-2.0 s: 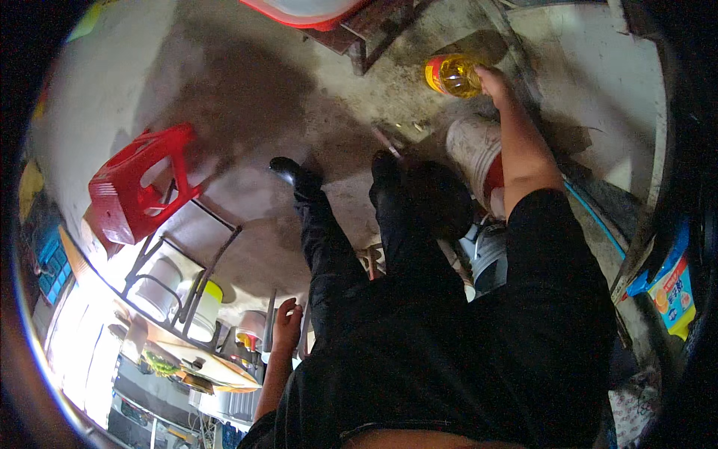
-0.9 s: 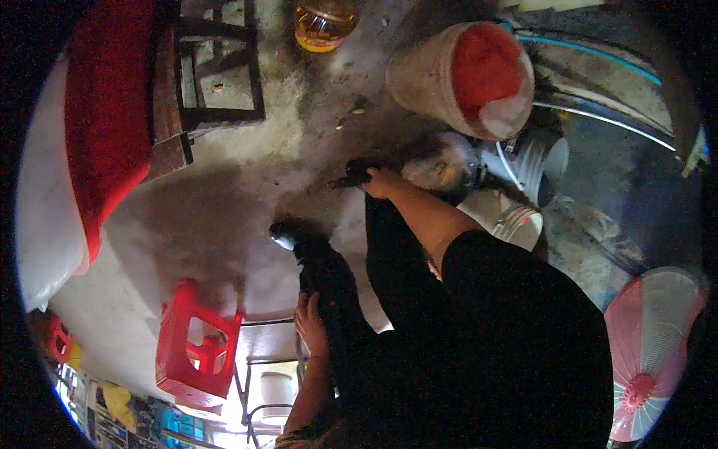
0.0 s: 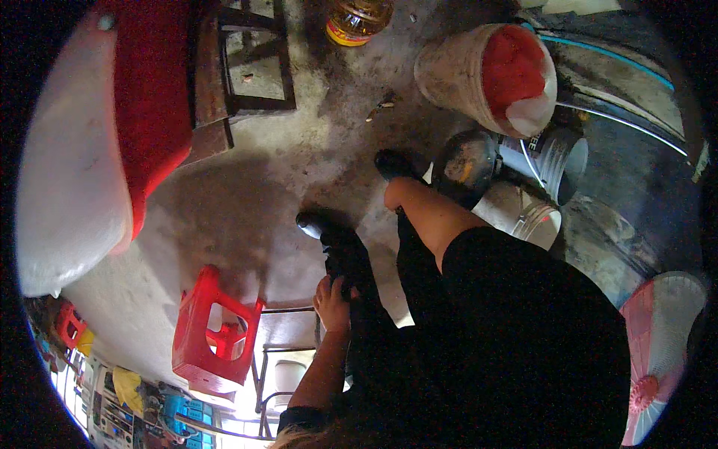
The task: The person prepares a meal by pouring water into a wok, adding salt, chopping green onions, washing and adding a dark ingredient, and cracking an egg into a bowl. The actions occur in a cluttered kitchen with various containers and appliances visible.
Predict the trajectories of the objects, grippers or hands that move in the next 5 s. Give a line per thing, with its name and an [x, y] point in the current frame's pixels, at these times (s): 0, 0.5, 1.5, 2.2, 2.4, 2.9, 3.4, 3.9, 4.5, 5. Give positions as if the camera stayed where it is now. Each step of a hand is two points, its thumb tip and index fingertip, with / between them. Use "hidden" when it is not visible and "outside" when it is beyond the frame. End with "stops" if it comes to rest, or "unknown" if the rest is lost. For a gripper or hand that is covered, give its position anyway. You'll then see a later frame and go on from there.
dark frying pan: [466, 168] [486, 171] [509, 94] [479, 74] [504, 77] [524, 81] stops
left hand: [351, 290]/[339, 277] [355, 293]/[344, 284] [360, 306]/[345, 287] [345, 322]/[326, 309] [352, 318]/[332, 303] [321, 293]/[308, 279] [298, 299]/[291, 291] [173, 315]/[157, 284] unknown
right hand: [388, 206]/[391, 205] [501, 212]/[503, 205] [544, 250]/[546, 221] [471, 176]/[484, 174] [483, 173]/[478, 166] unknown

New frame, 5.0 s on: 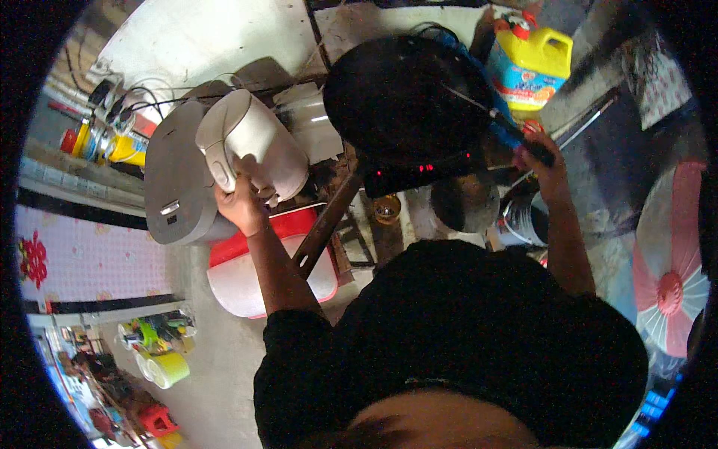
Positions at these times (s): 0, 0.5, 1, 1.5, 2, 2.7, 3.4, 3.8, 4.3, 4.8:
metal spatula with black handle: [485, 109] [495, 98] [511, 118] [511, 136] [507, 140] [498, 141] [498, 141] [493, 139] [494, 142] [490, 131]
white electric kettle: [254, 146] [257, 153] [295, 138] [302, 119] [297, 95] [310, 76] [336, 34] [362, 62] [370, 88] [318, 85]
left hand: [243, 170]/[236, 164] [215, 193]/[209, 183] [250, 131]/[251, 111] [273, 76]/[270, 68] [294, 43]/[285, 39] [340, 30]/[338, 4] outside [403, 27]/[407, 21] [397, 60]/[404, 48] [325, 44]/[310, 22]
right hand: [524, 154]/[526, 138] [538, 134]/[539, 122] [546, 164]/[551, 151] [545, 188]/[550, 174] [543, 195]/[546, 182] [534, 204]/[538, 195] [530, 206]/[533, 197] [526, 204]/[530, 193] [528, 207]/[527, 196] [531, 197]/[529, 184]

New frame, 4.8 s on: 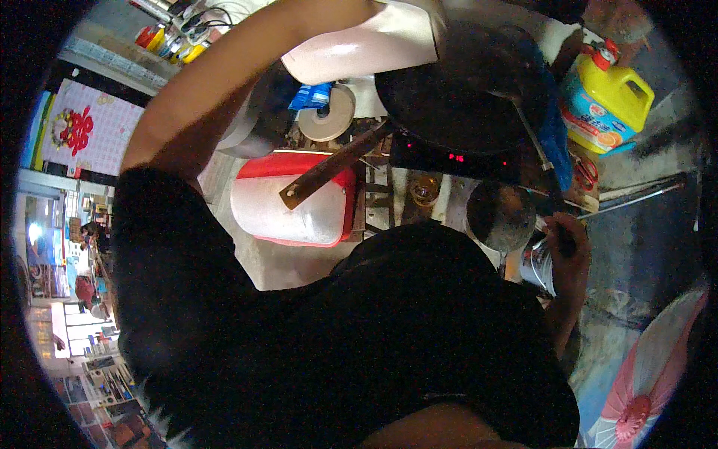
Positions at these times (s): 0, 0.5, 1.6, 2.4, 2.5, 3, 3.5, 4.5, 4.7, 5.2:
metal spatula with black handle: [537, 149] [514, 135] hidden [511, 135] stops
white electric kettle: [365, 43] [288, 125] [273, 197] [310, 79] [313, 77] [308, 88] [304, 88] [298, 88] stops
blue salt bag: [311, 97] hidden [303, 76] outside [452, 11] [554, 116] [580, 141] [389, 80] [408, 77] [384, 55]
left hand: [370, 6]/outside [251, 145]/[238, 144] [249, 248]/[234, 246] [283, 99]/[274, 102] [284, 98]/[275, 101] [285, 113]/[274, 115] [280, 115]/[255, 114] [378, 137]/[429, 101] [389, 130]/[422, 98] [350, 92]/[373, 73]
right hand: [549, 233]/[552, 218] [526, 230]/[532, 194] [326, 73]/[334, 68] outside outside [624, 95]/[622, 85] [644, 130]/[640, 121] [409, 53]/[430, 47] [484, 70]/[481, 56] [523, 192]/[511, 165]

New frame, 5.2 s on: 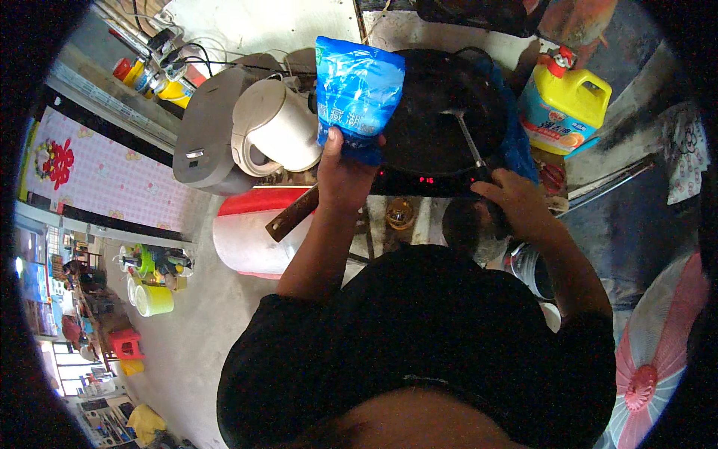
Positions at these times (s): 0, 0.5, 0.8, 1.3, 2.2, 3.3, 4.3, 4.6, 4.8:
metal spatula with black handle: [473, 150] [519, 120] [528, 128] [539, 146] [545, 154] [542, 150] [490, 132] [497, 125] [520, 108]
blue salt bag: [356, 95] [366, 84] [376, 78] [392, 83] [399, 93] [361, 75] [257, 107] [291, 93] [303, 88]
left hand: [326, 131]/[345, 110] [344, 103]/[347, 94] [361, 99]/[352, 84] [374, 99]/[362, 82] [382, 108]/[366, 87] [335, 100]/[341, 82] [231, 149]/[269, 113] [259, 125]/[285, 103] [268, 118]/[297, 96]
right hand: [491, 204]/[478, 181] [590, 126]/[580, 123] [596, 142]/[581, 134] [603, 159]/[590, 153] [612, 168]/[600, 159] [606, 162]/[595, 154] [540, 127]/[532, 128] [526, 151]/[524, 140] [550, 146]/[550, 138]

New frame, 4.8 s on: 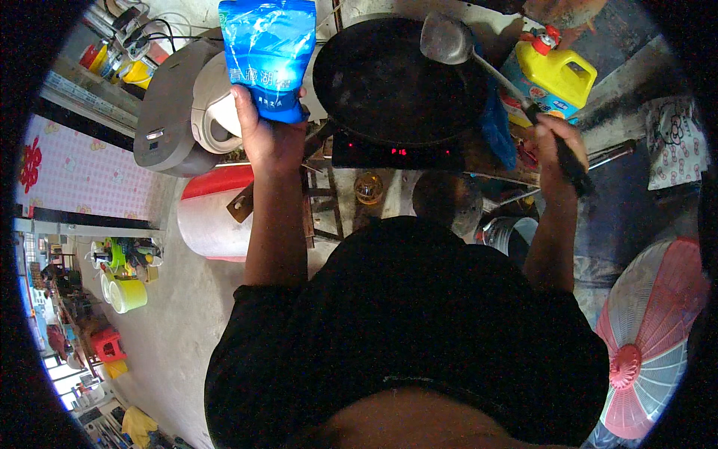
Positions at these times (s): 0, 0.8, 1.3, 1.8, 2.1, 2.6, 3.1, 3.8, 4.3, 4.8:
metal spatula with black handle: [507, 84] [505, 112] [496, 109] [456, 99] [445, 78] [434, 100] [434, 100] hidden hidden hidden
blue salt bag: [268, 56] [354, 58] [301, 46] [215, 78] [210, 107] [343, 85] [289, 16] [312, 29] [323, 35] [323, 35]
left hand: [228, 90]/[261, 66] [329, 61]/[324, 59] [268, 69]/[296, 55] [200, 111]/[237, 79] [205, 122]/[239, 97] [279, 115]/[329, 100] [340, 194]/[356, 172] [265, 255]/[271, 250] [277, 293]/[284, 293] [337, 357]/[322, 352]
right hand: [539, 125]/[538, 117] [572, 132]/[558, 124] [559, 118]/[548, 117] [490, 93]/[487, 91] [474, 124]/[467, 105] [385, 71]/[380, 59] [271, 2]/outside [346, 1]/outside outside unknown

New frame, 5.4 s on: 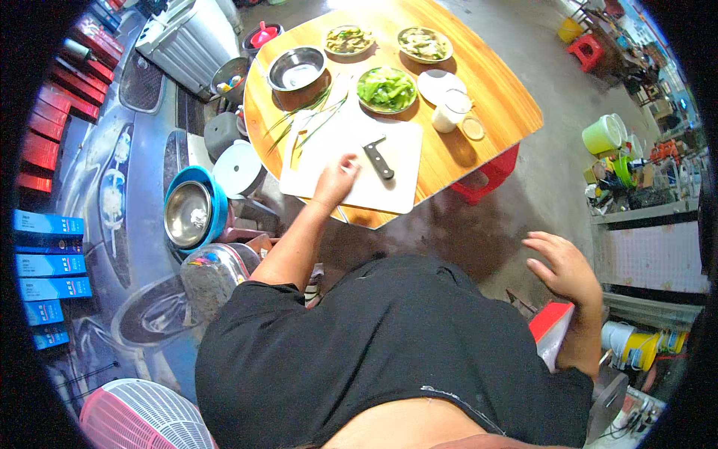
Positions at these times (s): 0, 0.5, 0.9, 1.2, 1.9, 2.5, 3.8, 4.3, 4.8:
bunch of green onions: [311, 116] [311, 116] [309, 112] [311, 115] [283, 96] [221, 68] [323, 170] [327, 168] [332, 171]
kitchen knife with dark handle: [367, 140] [367, 140] [367, 140] [370, 138] [368, 138] [376, 152] [388, 160] [397, 153] [382, 168]
left hand: [360, 168]/[356, 159] [314, 113]/[309, 111] [351, 88]/[326, 92] [347, 89]/[338, 92] [299, 90]/[294, 83] [226, 76]/[220, 68] [363, 158]/[361, 157] [364, 175]/[367, 165] [368, 174]/[369, 170]
right hand: [533, 266]/[532, 244] [397, 169]/[401, 168] [386, 176]/[396, 174] [386, 178]/[399, 178] [384, 179]/[395, 172] [398, 193]/[407, 184] [402, 191]/[413, 183] [410, 191]/[417, 195] [399, 186]/[401, 180]

